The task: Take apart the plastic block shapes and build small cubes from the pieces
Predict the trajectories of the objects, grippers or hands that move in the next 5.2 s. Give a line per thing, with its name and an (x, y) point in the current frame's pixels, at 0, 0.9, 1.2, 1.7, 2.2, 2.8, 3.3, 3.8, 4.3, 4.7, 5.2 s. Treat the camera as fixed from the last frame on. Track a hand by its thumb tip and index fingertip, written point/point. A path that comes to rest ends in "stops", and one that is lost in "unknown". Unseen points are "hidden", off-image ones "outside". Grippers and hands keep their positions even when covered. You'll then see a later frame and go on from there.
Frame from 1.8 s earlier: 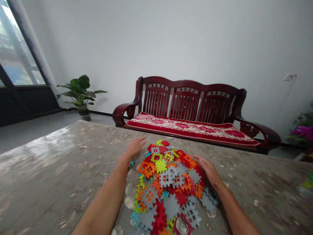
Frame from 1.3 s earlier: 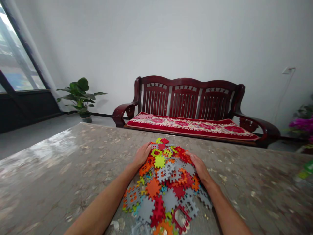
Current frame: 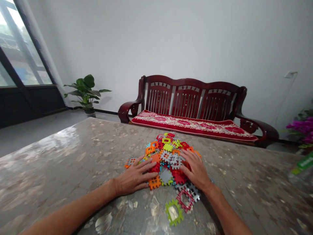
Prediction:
pile of colorful plastic block pieces: (169, 164) (175, 160) (175, 160) (172, 164) (172, 168) (171, 165) (168, 158) (172, 163) (170, 166) stops
left hand: (149, 187)/(159, 176) (136, 176)/(144, 165) (135, 176)/(143, 166) (149, 153)/(155, 146) (162, 157)/(171, 150) (172, 233)/(189, 200) (200, 197)/(203, 175) (174, 135)/(173, 132) (175, 141)/(175, 139) (171, 137)/(169, 140) (177, 142)/(176, 144)
right hand: (180, 167)/(178, 154) (148, 180)/(145, 166) (148, 170)/(145, 166) (159, 150)/(153, 144) (180, 156)/(174, 146) (194, 164)/(193, 154) (201, 164)/(198, 157) (200, 164)/(203, 156) (195, 158)/(194, 152) (195, 146)/(192, 145) (184, 146)/(181, 144)

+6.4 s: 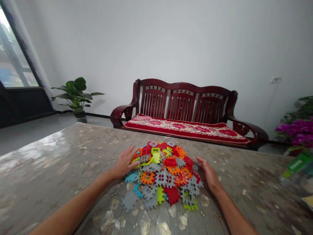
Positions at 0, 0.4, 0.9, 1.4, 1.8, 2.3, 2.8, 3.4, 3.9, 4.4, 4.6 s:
red plastic block piece: hidden hidden hidden hidden (185, 161) (192, 157) (201, 157) stops
left hand: (140, 163)/(139, 150) (138, 209)/(147, 170) (130, 147)/(131, 143) (137, 150)/(139, 149) (140, 150)/(142, 151) (129, 145)/(132, 144) (134, 148)/(134, 145) (137, 150)/(138, 150) (135, 147)/(137, 146) (135, 144)/(135, 147) (137, 144)/(136, 147)
right hand: (203, 160)/(196, 157) (198, 161)/(192, 159) (192, 163)/(190, 157) (186, 165)/(183, 158) (186, 164)/(185, 157) (193, 161)/(194, 155) (206, 157)/(207, 154) (203, 161)/(202, 152) (202, 158)/(203, 152) (197, 160)/(195, 155) (189, 168)/(187, 161)

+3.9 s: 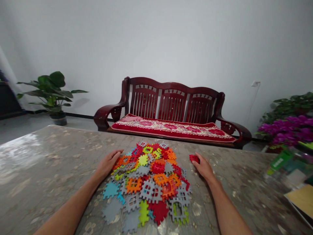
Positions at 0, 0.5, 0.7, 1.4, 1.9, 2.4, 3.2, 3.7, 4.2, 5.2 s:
red plastic block piece: hidden (177, 169) (177, 170) (182, 172) (200, 161) (202, 163) (195, 156) stops
right hand: (194, 161)/(194, 154) (188, 163)/(187, 158) (180, 173)/(178, 165) (181, 166)/(180, 163) (204, 158)/(204, 157) (201, 166)/(203, 157) (194, 160)/(195, 151) (195, 160)/(194, 152) (199, 159)/(197, 152) (163, 157)/(163, 151)

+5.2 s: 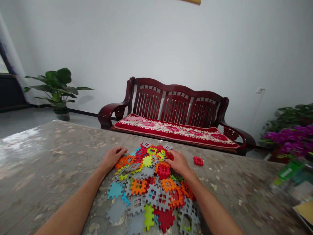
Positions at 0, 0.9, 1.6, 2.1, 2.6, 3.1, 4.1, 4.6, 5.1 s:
red plastic block piece: (169, 156) (192, 167) (195, 168) (196, 169) (202, 161) (199, 159) stops
red plastic frame piece with arch opening: hidden hidden hidden hidden hidden hidden (194, 192) (195, 189) (198, 172)
right hand: (168, 160)/(167, 153) (199, 163)/(194, 158) (200, 173)/(195, 164) (197, 173)/(195, 167) (203, 164)/(206, 154) (201, 162)/(202, 150) (187, 173)/(184, 169) (196, 193)/(190, 184) (203, 175)/(198, 171)

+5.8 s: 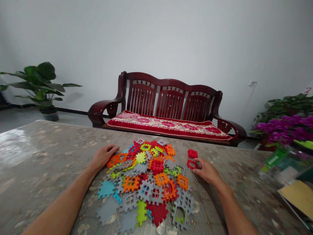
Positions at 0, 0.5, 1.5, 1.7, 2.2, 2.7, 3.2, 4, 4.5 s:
red plastic frame piece with arch opening: (193, 164) (197, 158) (193, 152) stops
right hand: (194, 170)/(193, 161) (197, 163)/(197, 155) (194, 156)/(197, 148) (195, 156)/(197, 148) (196, 158)/(199, 149) (207, 159)/(209, 156) (192, 160)/(191, 159) (165, 169)/(163, 168) (160, 170)/(158, 159)

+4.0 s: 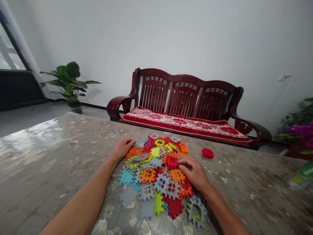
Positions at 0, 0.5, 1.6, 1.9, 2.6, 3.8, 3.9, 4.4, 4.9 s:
red plastic window piece: (172, 162) (171, 161) (203, 162) (202, 162) (200, 163) (210, 151) stops
right hand: (180, 165)/(178, 164) (174, 166)/(173, 154) (207, 160)/(206, 153) unknown

